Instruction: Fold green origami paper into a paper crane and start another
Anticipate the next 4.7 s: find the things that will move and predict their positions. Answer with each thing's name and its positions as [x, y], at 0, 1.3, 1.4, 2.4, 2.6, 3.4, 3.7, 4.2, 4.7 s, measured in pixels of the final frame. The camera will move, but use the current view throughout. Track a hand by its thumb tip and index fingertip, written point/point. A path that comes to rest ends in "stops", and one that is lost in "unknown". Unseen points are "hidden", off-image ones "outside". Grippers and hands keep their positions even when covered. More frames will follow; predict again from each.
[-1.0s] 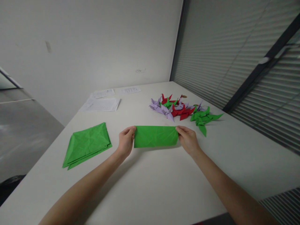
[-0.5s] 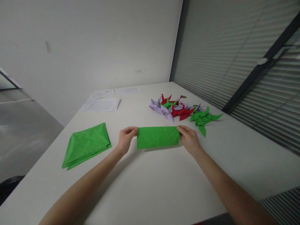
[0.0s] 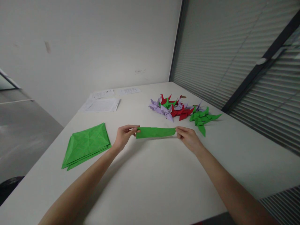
right hand: [175, 130]/[174, 128] [175, 142]/[173, 143] [176, 143]/[173, 143] [172, 142]/[173, 140] [173, 142]/[173, 140] [173, 142]/[173, 140] [167, 139]/[167, 136] [156, 141]/[158, 131] [165, 139]/[166, 130]

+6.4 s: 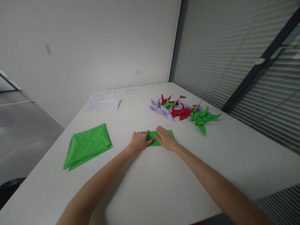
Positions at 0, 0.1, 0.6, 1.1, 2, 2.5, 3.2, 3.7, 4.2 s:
left hand: [154, 140]/[149, 132] [153, 140]/[147, 132] [148, 141]/[142, 131] [147, 141]/[142, 131] [159, 146]/[155, 133] [158, 146]/[154, 133] [148, 141]/[150, 133] [160, 153]/[159, 143] [153, 140]/[157, 135]
right hand: [154, 136]/[155, 129] [154, 136]/[155, 129] [153, 137]/[156, 129] [152, 138]/[155, 129] [157, 140]/[159, 129] [163, 140]/[165, 128] [166, 137]/[166, 129] [170, 137]/[167, 131] [173, 134]/[166, 133]

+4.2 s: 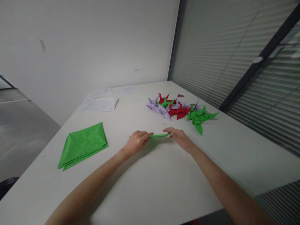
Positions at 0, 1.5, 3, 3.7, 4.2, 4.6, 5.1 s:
green origami paper: [155, 136] [154, 135] [152, 138] [153, 139] [157, 142] stops
left hand: [149, 139]/[153, 135] [150, 142]/[152, 139] [154, 149]/[155, 144] [156, 151]/[157, 144] [162, 162]/[162, 156] [158, 161]/[161, 159] [152, 158]/[160, 159]
right hand: [169, 133]/[163, 132] [161, 140]/[159, 134] [163, 150]/[158, 150] [162, 142]/[162, 146] [166, 138]/[166, 140] stops

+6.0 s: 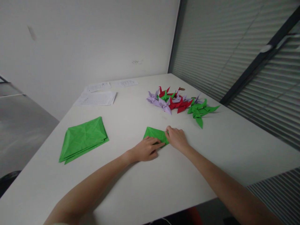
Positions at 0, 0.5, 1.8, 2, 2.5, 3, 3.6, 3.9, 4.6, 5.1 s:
left hand: [156, 152]/[165, 146] [159, 154]/[166, 146] [165, 142]/[164, 143] stops
right hand: [167, 131]/[168, 132] [167, 131]/[168, 132] [168, 132]/[171, 129] [170, 132]/[172, 130] [171, 132]/[174, 131] [172, 131]/[175, 132] [172, 131]/[175, 132] [172, 132]/[175, 132] [182, 133]/[185, 131] [165, 150]/[164, 141]

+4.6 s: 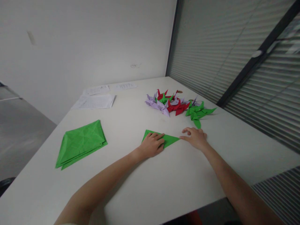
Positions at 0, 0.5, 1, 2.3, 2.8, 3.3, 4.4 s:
green origami paper: [160, 137] [160, 137] [160, 138] [160, 137] [158, 136] [158, 125] [153, 136]
left hand: [164, 146]/[164, 144] [164, 146]/[164, 143] [163, 146]/[164, 144] [165, 147]/[164, 144] [168, 150]/[165, 143] [149, 119]/[146, 115] [151, 144]/[148, 145]
right hand: [180, 135]/[184, 133] [164, 153]/[163, 144] [174, 151]/[174, 141] [175, 143]/[170, 143] [172, 143]/[167, 144] [164, 123]/[171, 110] [162, 155]/[154, 144]

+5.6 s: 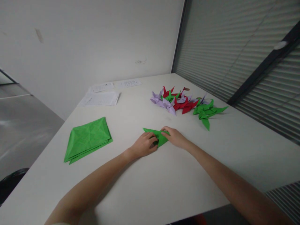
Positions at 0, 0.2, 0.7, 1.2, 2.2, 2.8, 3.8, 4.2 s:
left hand: [157, 146]/[158, 142] [157, 146]/[158, 146] [152, 147]/[158, 149] [154, 149]/[162, 147] [155, 148]/[161, 150] [160, 146]/[161, 140] [160, 144]/[159, 142] [160, 144]/[159, 142]
right hand: [162, 133]/[161, 132] [162, 132]/[161, 130] [163, 132]/[163, 132] [163, 132]/[162, 132] [161, 133]/[162, 132] [161, 132]/[162, 132] [162, 131]/[162, 132] [166, 132]/[167, 131]

